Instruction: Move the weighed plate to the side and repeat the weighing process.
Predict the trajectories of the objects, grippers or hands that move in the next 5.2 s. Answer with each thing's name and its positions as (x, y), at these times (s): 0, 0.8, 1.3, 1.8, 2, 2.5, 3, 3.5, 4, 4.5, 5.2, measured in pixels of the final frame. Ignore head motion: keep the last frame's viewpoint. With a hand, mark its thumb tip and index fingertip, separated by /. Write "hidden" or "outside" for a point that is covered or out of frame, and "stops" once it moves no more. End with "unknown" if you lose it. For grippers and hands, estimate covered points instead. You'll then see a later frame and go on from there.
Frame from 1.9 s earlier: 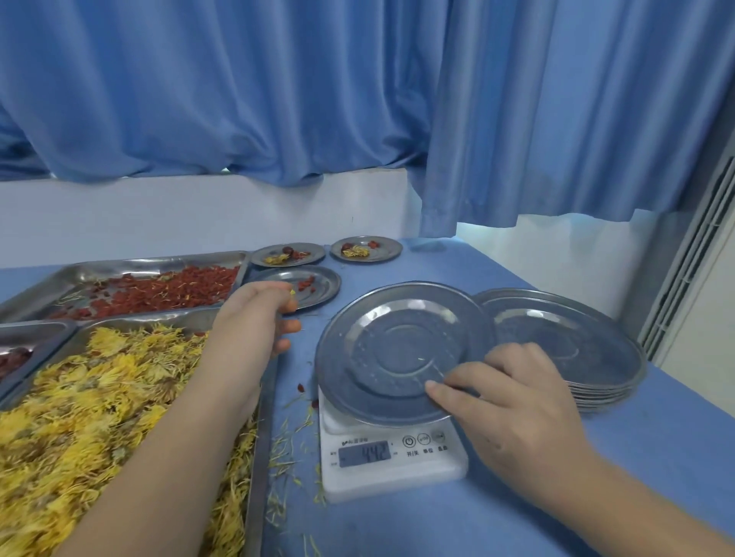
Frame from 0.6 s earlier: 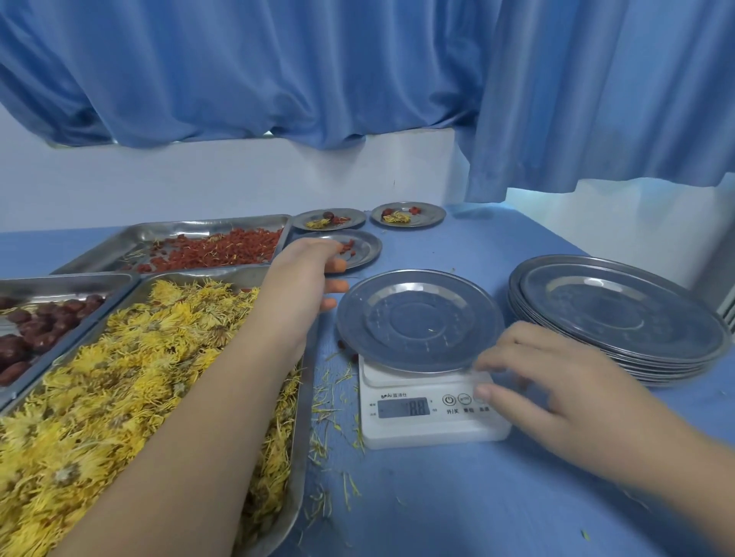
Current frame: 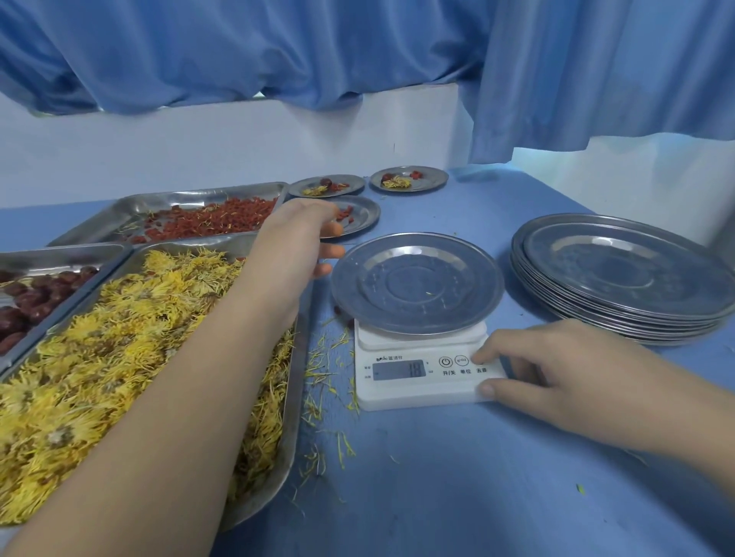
dried yellow chrysanthemum: hidden hidden hidden hidden hidden hidden hidden (196, 249) (218, 248) (199, 256) (198, 231)
left hand: (331, 204)/(339, 205) (333, 204)/(341, 206) (199, 191)/(213, 194) (99, 249)/(122, 259) (89, 238)/(117, 249) (192, 279)/(210, 270) (197, 287)/(206, 268) (194, 233)/(183, 253) (231, 228)/(214, 251) (239, 246)/(233, 262) (240, 247)/(235, 236)
right hand: (478, 391)/(469, 356) (476, 364)/(484, 363) (462, 353)/(508, 371) (417, 324)/(456, 357) (395, 325)/(437, 366) (433, 332)/(473, 363) (426, 336)/(475, 364) (435, 335)/(464, 364) (426, 338)/(468, 365) (426, 342)/(464, 369) (429, 345)/(463, 371)

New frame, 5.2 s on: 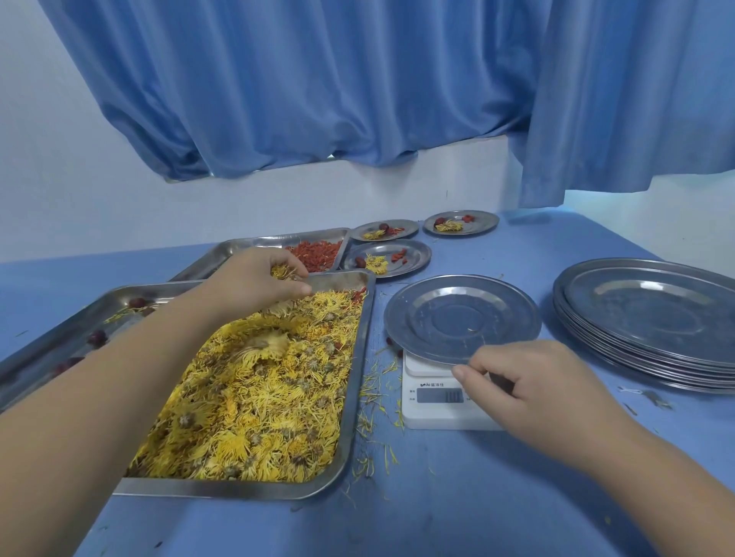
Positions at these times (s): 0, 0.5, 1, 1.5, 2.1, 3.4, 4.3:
dried yellow chrysanthemum: (284, 273) (289, 287) (366, 298) (444, 311) stops
left hand: (314, 286)/(310, 278) (292, 301)/(312, 290) (388, 282)/(401, 266) (470, 249)/(466, 265) (298, 283)/(307, 287) (159, 313)/(168, 306) (420, 295)/(434, 296)
right hand: (461, 371)/(492, 397) (459, 372)/(490, 397) (469, 359)/(503, 391) (464, 364)/(498, 392) (428, 386)/(443, 407) (400, 383)/(417, 405) (410, 381)/(435, 404)

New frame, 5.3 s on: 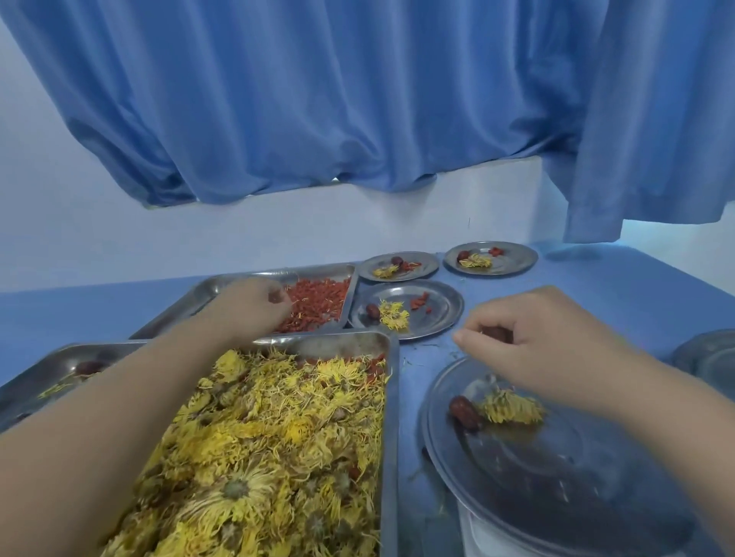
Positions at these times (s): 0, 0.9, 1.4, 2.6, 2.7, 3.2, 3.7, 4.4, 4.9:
round steel plate: (557, 454) (557, 454) (557, 454) (557, 454) (557, 454) (557, 454) (557, 454) (557, 454) (548, 439)
pinch of red goji berries: hidden hidden hidden (355, 295) (395, 314) (487, 419) (508, 311) stops
left hand: (285, 302)/(285, 315) (322, 330)/(308, 336) (296, 328)/(306, 335) (367, 301)/(380, 289) (413, 320)/(431, 304) (533, 417)/(561, 404) (557, 404)/(566, 392) (465, 408)/(482, 397) (404, 388)/(427, 407)
right hand: (456, 329)/(469, 354) (482, 337)/(498, 353) (480, 337)/(501, 356) (516, 291)/(543, 323) (524, 281)/(563, 317) (562, 245)/(581, 281) (711, 457)/outside (680, 472)/(720, 498) (677, 475)/(684, 462)

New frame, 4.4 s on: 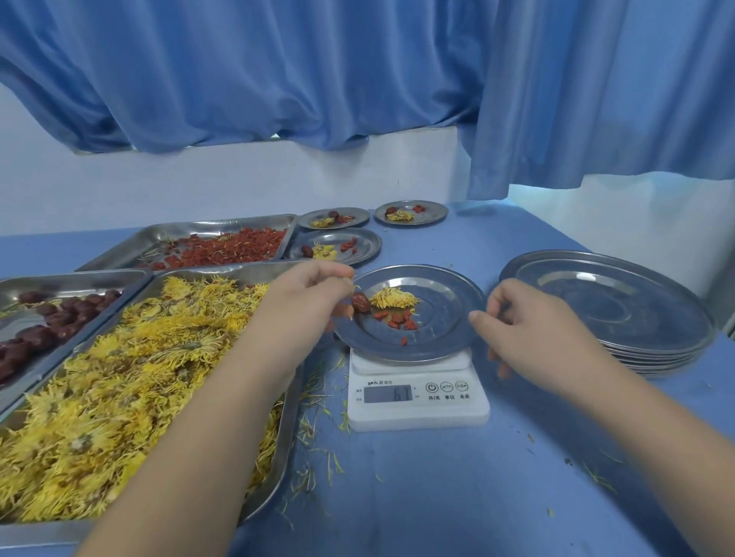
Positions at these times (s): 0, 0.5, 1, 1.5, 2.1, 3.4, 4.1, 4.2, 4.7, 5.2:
round steel plate: (410, 312) (412, 310) (414, 300) (411, 240) (420, 244) stops
round steel plate: (609, 301) (609, 301) (609, 301) (609, 301) (609, 301) (609, 301) (600, 287) (602, 287) (596, 289) (465, 270)
left hand: (348, 277)/(359, 271) (309, 268)/(325, 280) (308, 255)/(324, 267) (273, 248)/(300, 256) (256, 248)/(292, 246) (348, 289)/(362, 295) (350, 291)/(366, 299) (351, 292)/(366, 299) (351, 292)/(367, 298) (328, 276)/(338, 276)
right hand: (472, 312)/(489, 323) (479, 322)/(484, 315) (483, 314)/(492, 301) (446, 258)/(449, 245) (443, 256)/(446, 246) (552, 323)/(538, 303) (554, 320)/(549, 309) (562, 321)/(554, 311) (560, 312)/(547, 301) (506, 287)/(511, 298)

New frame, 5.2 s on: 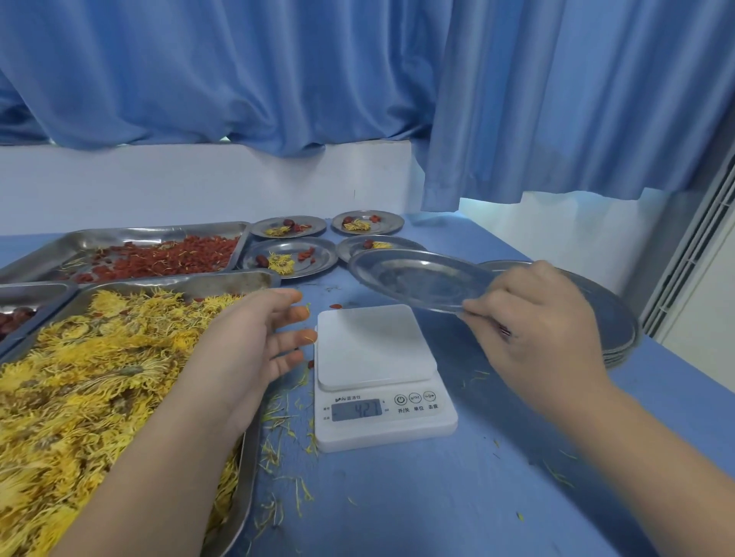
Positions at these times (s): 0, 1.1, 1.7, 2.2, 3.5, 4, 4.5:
round steel plate: (427, 280) (377, 328) (383, 327) stops
dried yellow chrysanthemum: hidden hidden hidden hidden hidden (169, 345) (238, 304)
left hand: (292, 289)/(302, 288) (283, 287)/(290, 283) (285, 286)/(292, 284) (285, 287)/(292, 285) (197, 293)/(205, 296) (160, 363)/(150, 361) (258, 270)/(263, 282)
right hand: (470, 297)/(475, 307) (408, 376)/(427, 382) (425, 442)/(428, 413) (418, 440)/(427, 412) (396, 369)/(446, 395) (399, 369)/(449, 395) (403, 361)/(452, 391)

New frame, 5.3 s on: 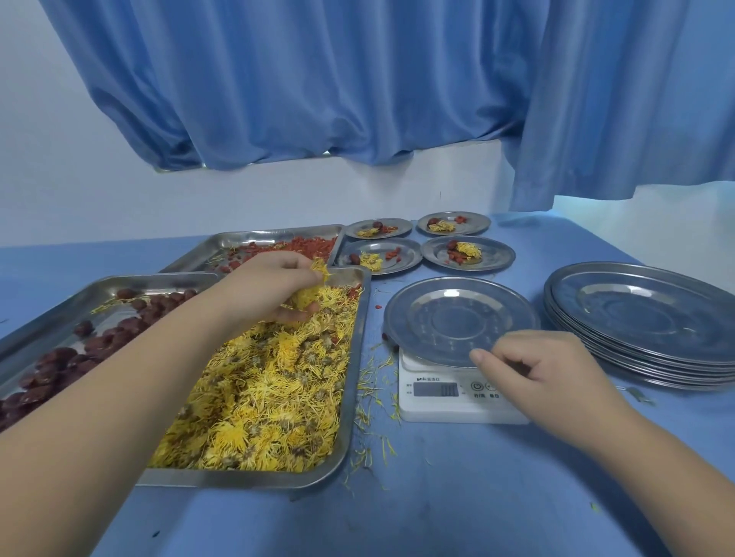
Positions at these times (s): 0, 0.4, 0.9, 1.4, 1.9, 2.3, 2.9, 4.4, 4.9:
dried yellow chrysanthemum: (311, 287) (448, 280) (454, 323) stops
dried red date: hidden hidden hidden hidden hidden (172, 312) (217, 280) (454, 298) (454, 298)
left hand: (322, 277)/(319, 286) (455, 286)/(451, 275) (431, 304)/(435, 290) (222, 293)/(229, 289) (162, 309)/(178, 304) (158, 320)/(185, 312) (220, 276)/(227, 277) (351, 256)/(353, 260) (299, 249)/(297, 253)
right hand: (476, 351)/(522, 382) (488, 344)/(535, 375) (463, 360)/(515, 390) (390, 386)/(440, 404) (388, 390)/(402, 407) (390, 390)/(405, 407) (403, 379)/(423, 404) (405, 233)/(410, 254) (427, 233)/(427, 248)

